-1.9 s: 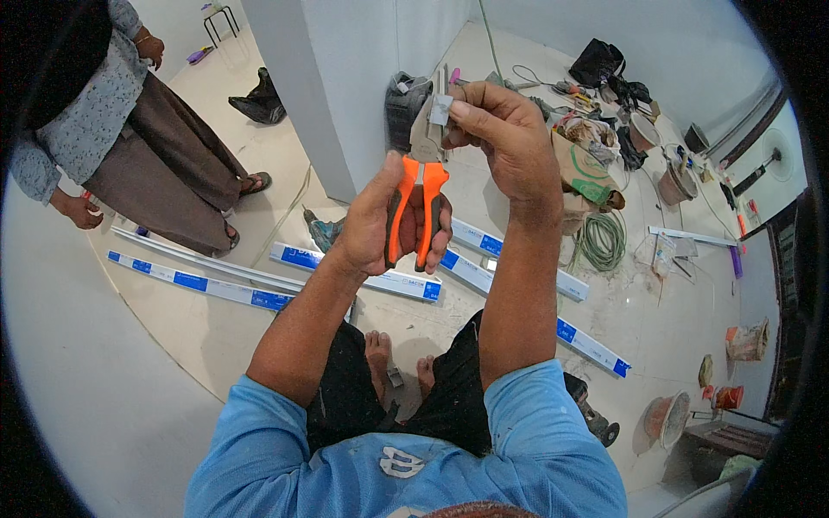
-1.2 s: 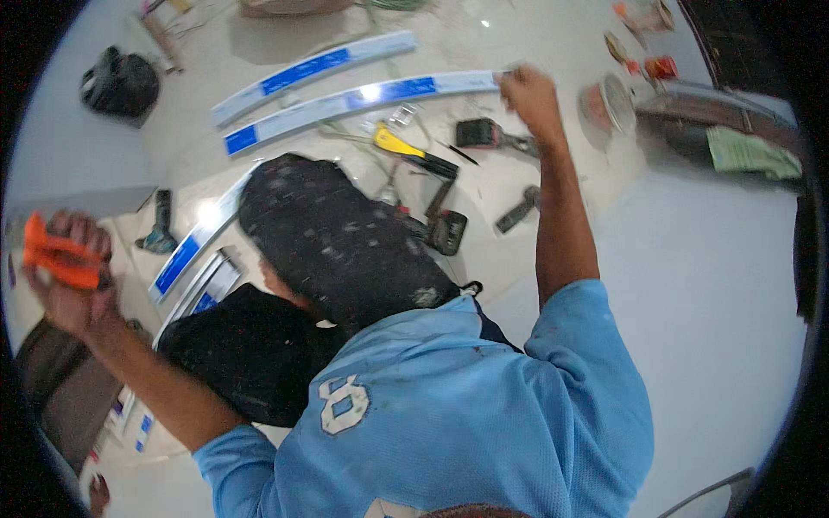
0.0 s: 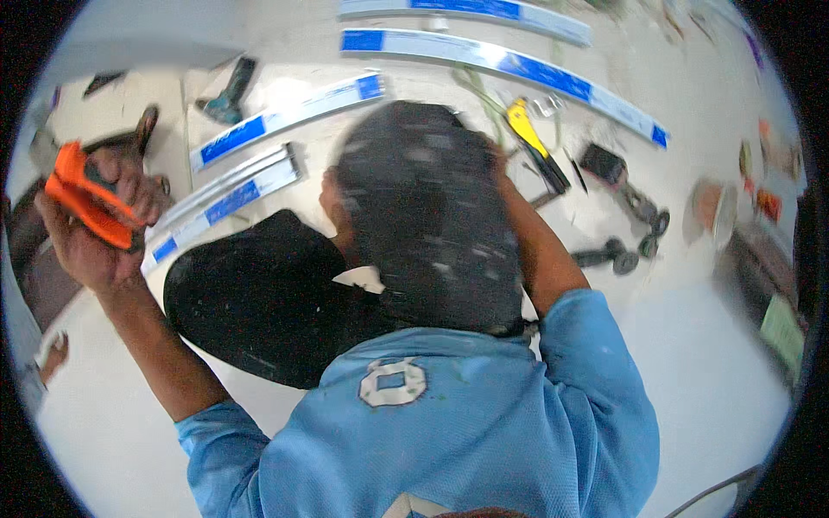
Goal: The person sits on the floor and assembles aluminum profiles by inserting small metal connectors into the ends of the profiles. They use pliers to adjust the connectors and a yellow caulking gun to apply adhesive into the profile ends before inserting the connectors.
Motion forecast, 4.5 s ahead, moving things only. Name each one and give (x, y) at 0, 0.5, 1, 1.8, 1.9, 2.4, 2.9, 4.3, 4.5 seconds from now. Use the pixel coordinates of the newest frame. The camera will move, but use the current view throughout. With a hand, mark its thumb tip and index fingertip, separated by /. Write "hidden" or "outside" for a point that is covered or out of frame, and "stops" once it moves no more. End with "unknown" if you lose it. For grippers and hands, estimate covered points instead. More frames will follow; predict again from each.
orange-handled pliers: (88, 192) (138, 226) (130, 217) (108, 168) (107, 168) (108, 178) (117, 171) (147, 212) (148, 210)
small metal angle connector: hidden hidden hidden hidden hidden hidden (64, 101) (85, 144) (87, 141)
black and gray cordless impact driver: (558, 259) (558, 259) (558, 259) (558, 259) (558, 259) (505, 227) (463, 300) (201, 452) (200, 452)
left hand: (42, 193)/(103, 150) (59, 212)/(115, 167) (74, 196)/(123, 148) (93, 177)/(135, 144) (92, 168)/(134, 133) (70, 190)/(140, 133) (74, 185)/(159, 162) (108, 231)/(199, 210) (109, 232)/(200, 207)
right hand: (465, 150)/(465, 146) (406, 154)/(400, 143) (377, 159)/(367, 152) (522, 140)/(522, 144) (519, 139)/(521, 144) (486, 190)/(503, 190) (519, 177)/(535, 149) (338, 290)/(280, 229) (339, 291)/(280, 232)

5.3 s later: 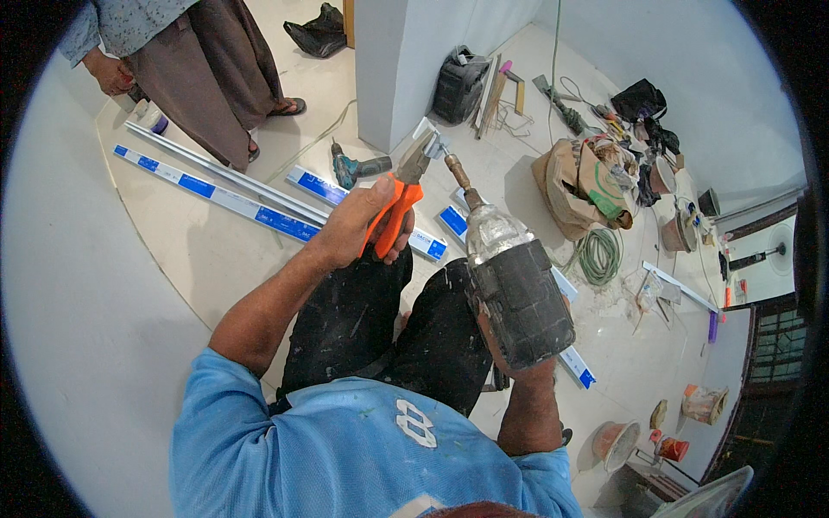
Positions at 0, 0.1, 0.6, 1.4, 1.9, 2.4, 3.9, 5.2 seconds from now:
small metal angle connector: (430, 139) (430, 139) (443, 142) (450, 146) (451, 144) (449, 143) (454, 155) (452, 148)
black and gray cordless impact driver: (514, 285) (514, 285) (536, 277) (546, 269) (543, 262) (544, 254) (553, 269) (488, 421)
left hand: (383, 171)/(405, 228) (383, 172)/(405, 227) (419, 207)/(409, 236) (416, 234)/(408, 237) (412, 237)/(408, 237) (412, 237)/(410, 235) (416, 243)/(411, 241) (408, 230)/(403, 227)
right hand: (472, 310)/(489, 271) (472, 308)/(489, 271) (506, 297)/(525, 241) (528, 294)/(537, 231) (541, 267)/(535, 197) (541, 259)/(537, 195) (512, 288)/(544, 227) (472, 419)/(504, 428)

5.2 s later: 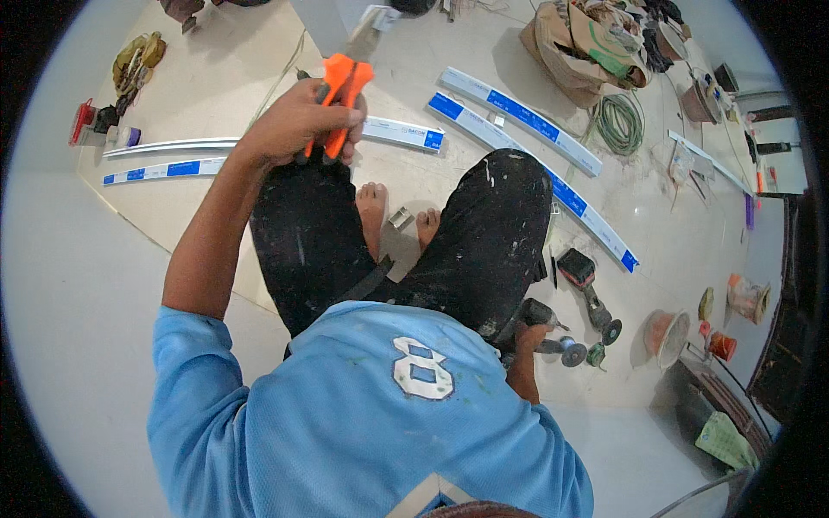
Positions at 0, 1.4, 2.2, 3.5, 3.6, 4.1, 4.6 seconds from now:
orange-handled pliers: (345, 80) (464, 193) (447, 201) (413, 193) stops
small metal angle connector: (382, 18) (479, 175) (467, 184) (575, 116) (564, 87) (505, 47) (528, 96)
aluminum profile with blue and white film: (386, 131) (386, 131) (386, 131) (399, 84) (389, 72) (422, 82) (489, 118)
left hand: (360, 118)/(359, 118) (454, 210)/(449, 207) (434, 219)/(429, 213) (388, 87)/(394, 58) (382, 81)/(383, 45) (431, 115)/(402, 51) (468, 138)/(452, 98)
right hand: (517, 318)/(551, 323) (478, 163)/(475, 160) (474, 186)/(465, 176) (592, 122)/(578, 100) (586, 97)/(570, 72) (526, 49)/(503, 31) (535, 119)/(542, 73)

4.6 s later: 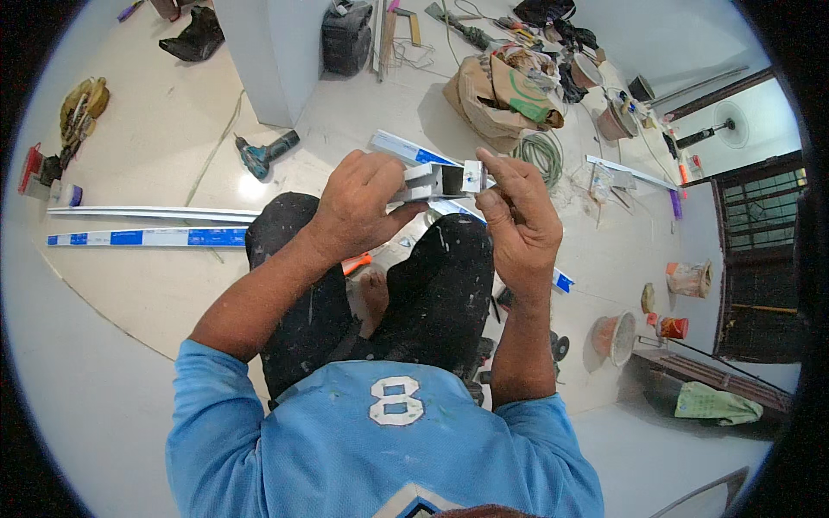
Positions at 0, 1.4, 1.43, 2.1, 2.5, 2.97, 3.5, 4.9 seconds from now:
small metal angle connector: (473, 176) (503, 200) (506, 202) (561, 194) hidden hidden hidden hidden
aluminum profile with blue and white film: (425, 183) (467, 202) (470, 203) (474, 240) (459, 249) (457, 246) (294, 112) (195, 265)
left hand: (414, 210)/(402, 178) (448, 218)/(506, 189) (451, 219)/(509, 190) (518, 250)/(563, 186) (524, 235)/(555, 180) (525, 219)/(560, 183) (379, 24)/outside (275, 209)/(288, 152)
right hand: (479, 195)/(485, 155) (501, 214)/(504, 190) (503, 214)/(506, 190) (568, 195)/(545, 157) (565, 190)/(537, 153) (574, 191)/(546, 150) (522, 289)/(518, 289) (434, 294)/(432, 298)

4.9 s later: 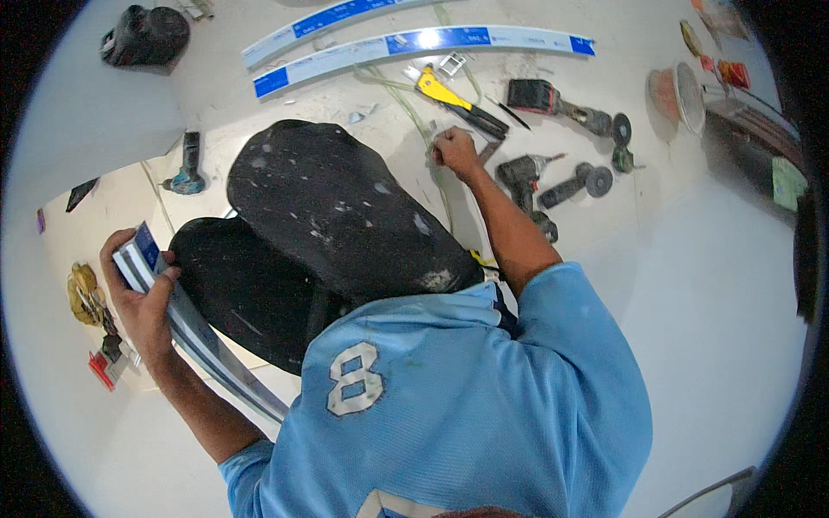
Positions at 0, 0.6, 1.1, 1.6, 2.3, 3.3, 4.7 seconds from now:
aluminum profile with blue and white film: (194, 332) (195, 347) (194, 348) (179, 334) (195, 339) (187, 323) (182, 315)
yellow gun tool with black handles: (457, 104) (457, 104) (457, 104) (457, 104) (457, 104) (424, 147) (437, 174)
left hand: (168, 275)/(133, 233) (154, 293)/(116, 254) (170, 318)/(128, 285) (180, 336)/(134, 298) (170, 313)/(131, 283) (159, 265)/(128, 219) (150, 250)/(125, 207)
right hand: (433, 141)/(435, 145) (417, 182)/(422, 175) (342, 155)/(335, 147) (371, 124)/(362, 114) (355, 131)/(349, 114) (424, 172)/(437, 157) (495, 155)/(496, 150)

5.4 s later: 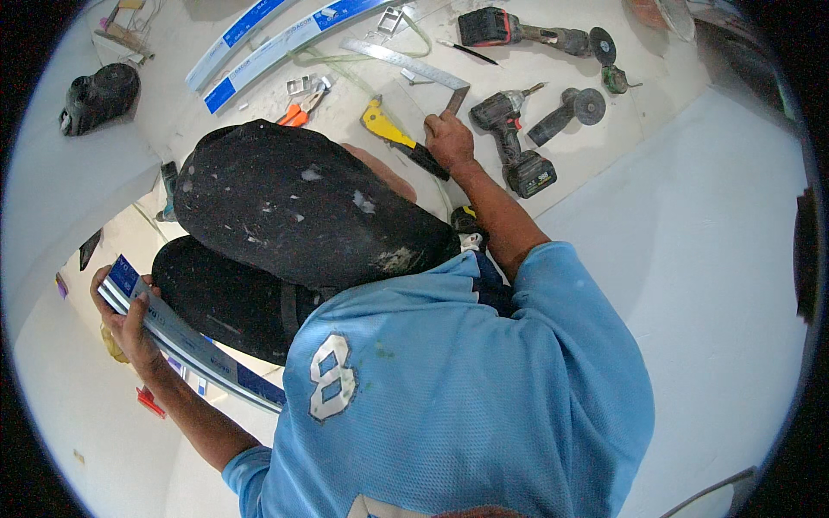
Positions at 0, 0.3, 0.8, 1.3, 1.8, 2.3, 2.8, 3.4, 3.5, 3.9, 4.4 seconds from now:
right hand: (428, 130)/(430, 126) (405, 166)/(409, 161) (399, 172)/(411, 166) (409, 98)/(407, 94) (397, 86)/(393, 86) (396, 86)/(392, 85) (396, 87)/(388, 85) (398, 84)/(388, 85) (398, 84)/(389, 85) (395, 87)/(386, 87) (386, 100)/(382, 93)

